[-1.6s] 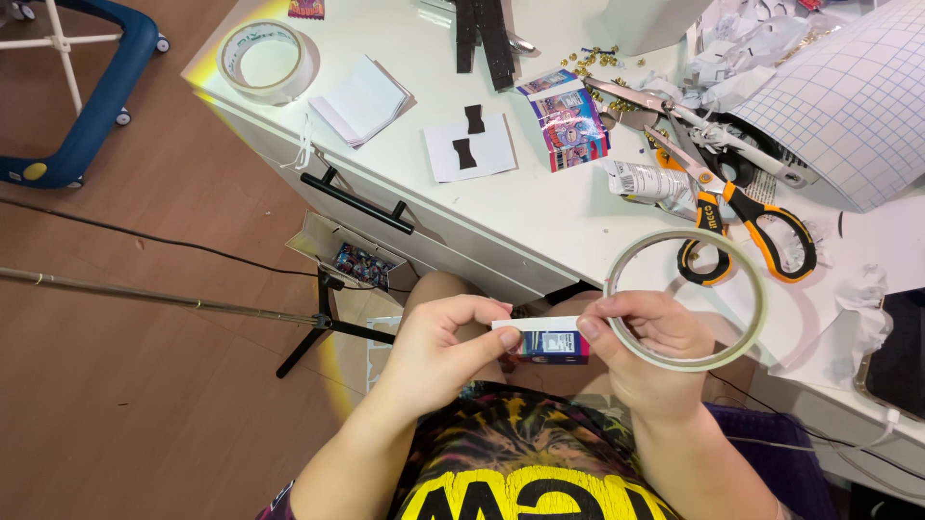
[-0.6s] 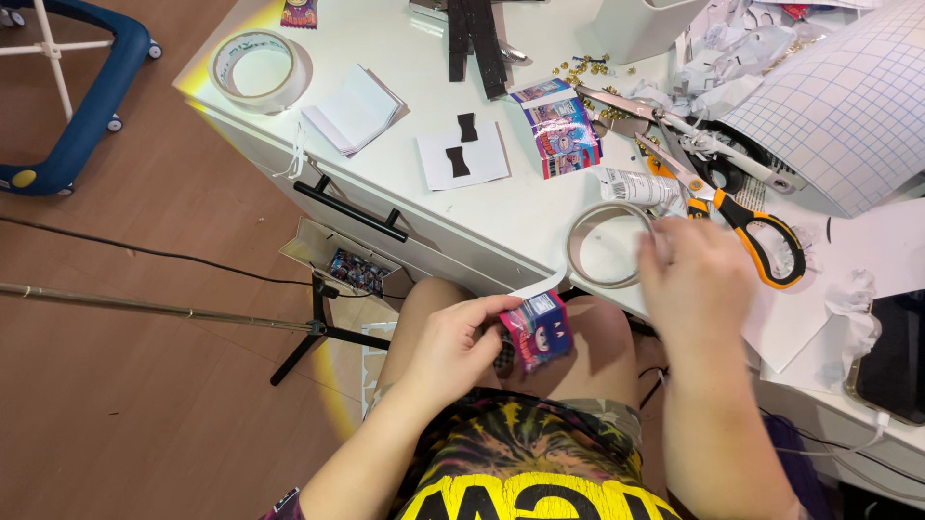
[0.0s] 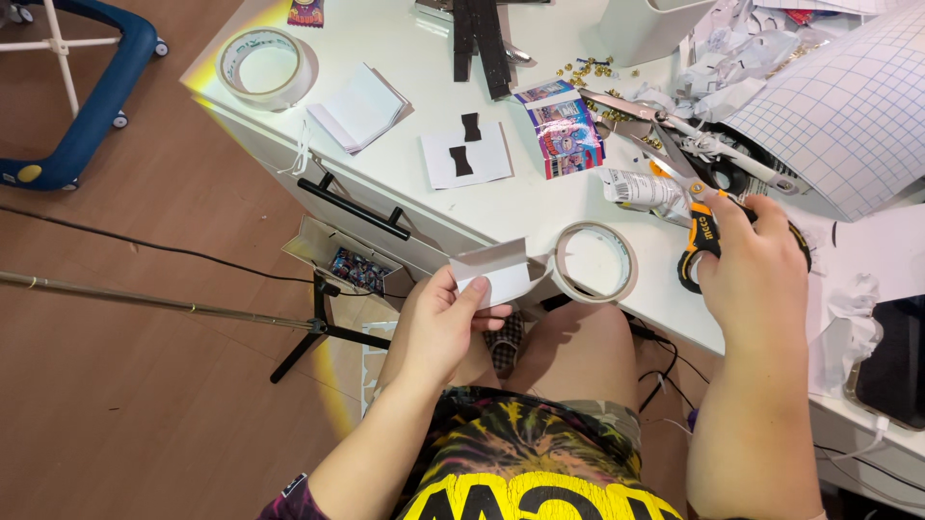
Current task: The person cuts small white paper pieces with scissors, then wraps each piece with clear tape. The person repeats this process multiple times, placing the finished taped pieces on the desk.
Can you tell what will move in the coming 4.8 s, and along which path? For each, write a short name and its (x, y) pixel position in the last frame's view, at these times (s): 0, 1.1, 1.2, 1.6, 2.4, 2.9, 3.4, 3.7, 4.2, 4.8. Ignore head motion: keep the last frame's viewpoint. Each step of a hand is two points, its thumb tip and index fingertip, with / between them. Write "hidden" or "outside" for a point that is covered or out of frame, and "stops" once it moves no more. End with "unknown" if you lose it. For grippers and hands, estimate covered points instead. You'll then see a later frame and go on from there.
orange and black scissors: (708, 202) (544, 332) (541, 329) (543, 321) stops
folded paper with purple and red print: (493, 273) (481, 263) (481, 263) (487, 263) (490, 263) (492, 265) (493, 266) (493, 266) (491, 266) (469, 260)
left hand: (480, 280)/(485, 272) (472, 273)/(478, 265) (474, 272)/(479, 264) (475, 271)/(478, 264) (479, 270)/(482, 265) (481, 272)/(483, 267) (478, 273)/(483, 267) (478, 273)/(483, 267) (476, 273)/(481, 266) (456, 269)/(466, 257)
right hand: (715, 262)/(713, 195) (568, 392)/(530, 323) (569, 388)/(527, 320) (569, 380)/(527, 311) (568, 383)/(530, 306) (567, 386)/(531, 306) (564, 390)/(532, 309) (561, 391)/(531, 311) (553, 387)/(530, 313) (565, 385)/(525, 309)

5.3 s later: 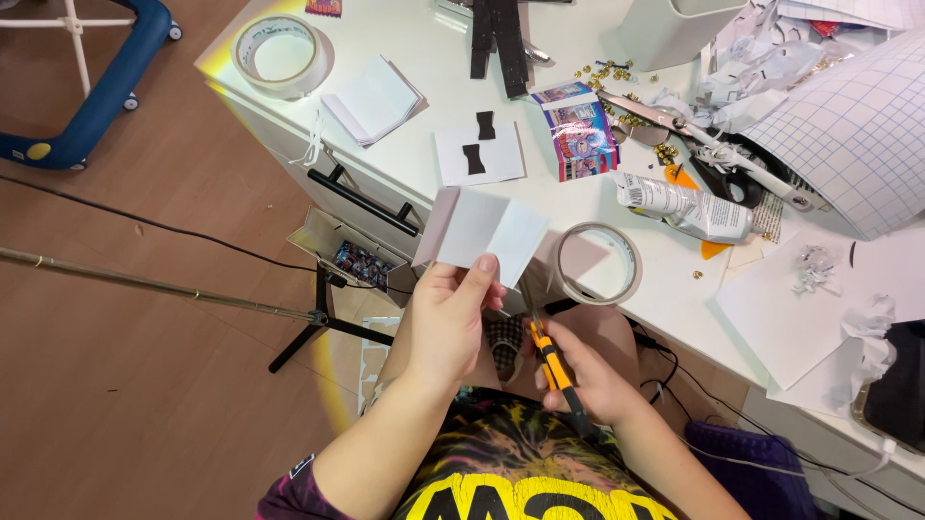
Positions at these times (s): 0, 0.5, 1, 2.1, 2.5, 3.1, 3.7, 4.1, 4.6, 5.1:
orange and black scissors: (542, 338) (541, 355) (542, 354) (541, 356) (542, 356) (545, 353) (540, 355) (549, 352) (530, 372) (530, 374)
folded paper with purple and red print: (481, 235) (484, 272) (494, 285) (494, 292) (496, 293) (497, 292) (501, 293) (501, 275) (503, 311) (480, 333)
left hand: (491, 256)/(494, 262) (511, 284)/(517, 297) (516, 299)/(521, 321) (512, 306)/(518, 316) (515, 307)/(520, 317) (518, 307)/(526, 313) (511, 306)/(522, 305) (456, 327)/(392, 250) (491, 283)/(491, 276) (489, 284)/(485, 295)
right hand: (540, 406)/(532, 318) (552, 433)/(520, 335) (550, 432)/(520, 332) (523, 429)/(521, 333) (519, 424)/(525, 331) (520, 413)/(533, 326) (530, 424)/(518, 336) (534, 419)/(531, 329) (524, 441)/(512, 349) (536, 448)/(509, 360)

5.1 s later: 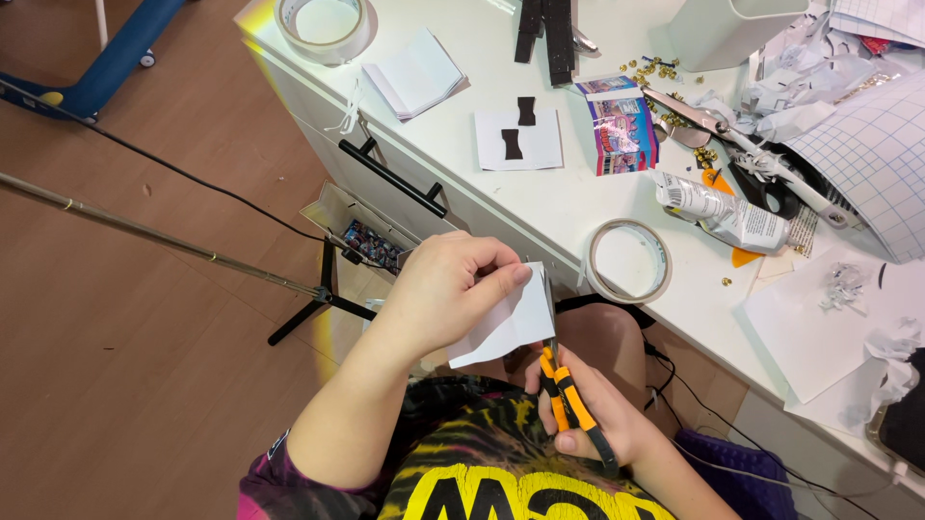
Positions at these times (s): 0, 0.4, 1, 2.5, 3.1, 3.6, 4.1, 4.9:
orange and black scissors: (552, 364) (581, 353) (570, 394) (565, 379) (567, 363) (567, 356) (569, 357) (518, 361)
folded paper with purple and red print: (509, 318) (483, 307) (467, 306) (514, 355) (517, 340) (632, 125) (631, 134) (627, 131)
left hand: (523, 269)/(516, 281) (491, 254)/(486, 274) (485, 253)/(475, 274) (543, 307)/(523, 321) (537, 293)/(531, 301) (607, 133)/(620, 142) (583, 167)/(609, 151) (504, 270)/(508, 268)
right hand: (556, 437)/(529, 349) (599, 425)/(557, 331) (608, 465)/(540, 377) (540, 420)/(536, 359) (542, 407)/(546, 336) (551, 406)/(543, 341) (555, 394)/(572, 334) (556, 393)/(521, 338)

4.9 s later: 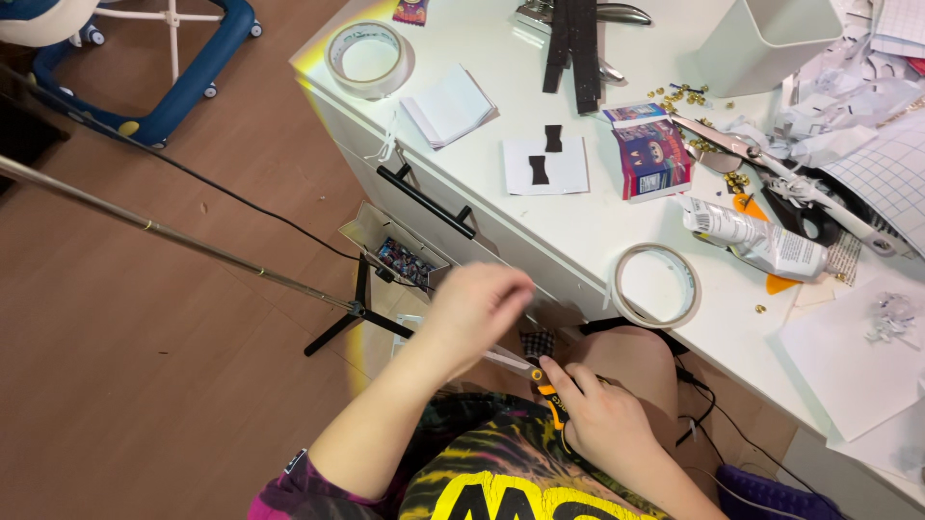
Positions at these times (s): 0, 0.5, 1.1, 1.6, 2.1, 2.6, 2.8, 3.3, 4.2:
thin white tape roll: (653, 286) (653, 286) (653, 286) (653, 286) (653, 286) (652, 277) (650, 275) (643, 269) (634, 296)
orange and black scissors: (543, 383) (542, 380) (574, 378) (794, 281) (786, 265) stops
folded paper with blue and purple print: (448, 105) (448, 105) (448, 105) (448, 105) (463, 92) (467, 99) (434, 85) (572, 328) (605, 369)
left hand: (529, 293)/(533, 292) (379, 130)/(381, 136) (407, 138)/(397, 144) (464, 139)/(449, 138) (480, 115)/(463, 119) (447, 105)/(449, 100) (401, 96)/(404, 92) (549, 277)/(560, 294) (573, 325)/(572, 338)
right hand: (582, 418)/(547, 360) (580, 422)/(547, 363) (567, 429)/(564, 361) (773, 335)/(804, 279) (759, 316)/(780, 272) (621, 276)/(645, 283) (618, 260)/(636, 282) (672, 297)/(666, 291) (601, 343)/(624, 334)

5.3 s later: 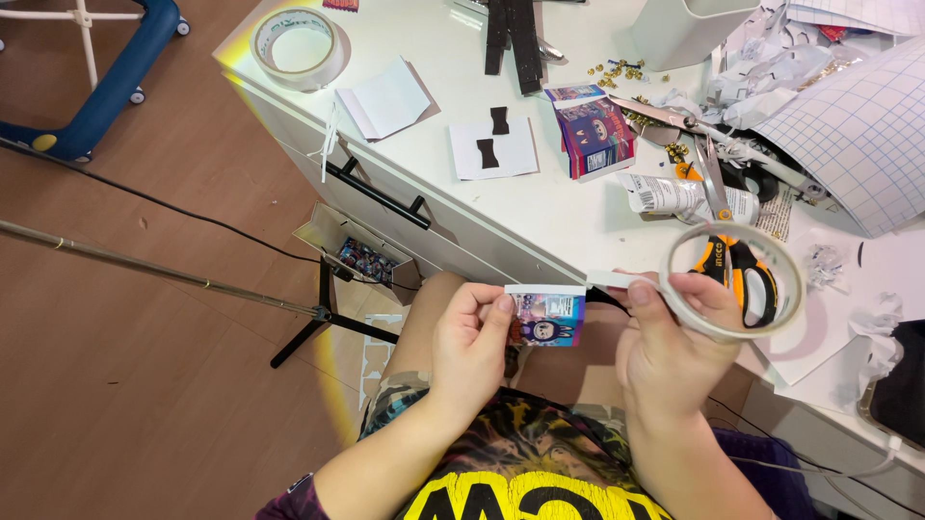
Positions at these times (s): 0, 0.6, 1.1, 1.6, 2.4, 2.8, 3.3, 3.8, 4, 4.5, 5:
thin white tape roll: (731, 282) (676, 282) (687, 284) (692, 285) (689, 293) (672, 299) (684, 283) (657, 264) (656, 260) (656, 255) (674, 260)
folded paper with blue and purple print: (546, 315) (556, 329) (567, 329) (569, 330) (562, 331) (552, 322) (554, 309) (559, 317) stops
left hand: (506, 300)/(510, 301) (540, 324)/(545, 309) (543, 335)/(548, 319) (545, 333)/(551, 317) (535, 333)/(543, 318) (523, 314)/(520, 320) (514, 299)/(513, 310) (507, 295)/(508, 306) (510, 296)/(512, 305) (511, 297)/(513, 306) (529, 302)/(514, 280)
right hand: (639, 287)/(680, 283) (593, 312)/(626, 303) (602, 310)/(635, 299) (607, 314)/(642, 303) (597, 322)/(635, 310) (583, 326)/(609, 312) (593, 285)/(607, 266) (614, 270)/(615, 256) (610, 275)/(613, 262) (599, 280)/(605, 265) (587, 285)/(603, 273)

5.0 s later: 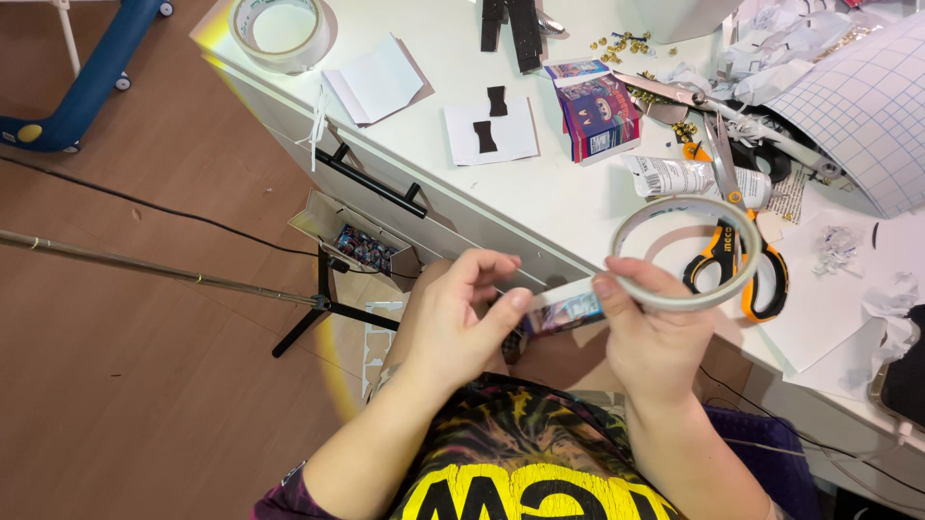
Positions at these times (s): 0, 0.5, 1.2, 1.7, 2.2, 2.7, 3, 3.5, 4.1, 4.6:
thin white tape roll: (684, 253) (699, 272) (660, 267) (633, 228) (615, 233) stops
orange and black scissors: (737, 212) (737, 212) (737, 212) (737, 212) (731, 211) (643, 316) (578, 360) (574, 345) (560, 325) (558, 323)
folded paper with blue and purple print: (561, 309) (570, 313) (575, 316) (519, 255) (512, 245) (503, 236) (500, 229) (496, 233) (500, 240) (504, 241)
left hand: (528, 295)/(512, 271) (550, 313)/(543, 310) (547, 320)/(559, 313) (513, 263)/(508, 243) (507, 262)/(486, 242) (502, 255)/(479, 239) (499, 249)/(475, 233) (494, 259)/(464, 233) (496, 262)/(469, 233) (497, 264)/(472, 233)
right hand: (589, 275)/(606, 262) (586, 293)/(600, 282) (592, 270)/(587, 260) (579, 233)/(601, 244) (717, 275)/(750, 230) (654, 410)/(620, 311) (583, 417)/(555, 362) (581, 397)/(555, 344) (559, 376)/(551, 364) (555, 371)/(550, 361)

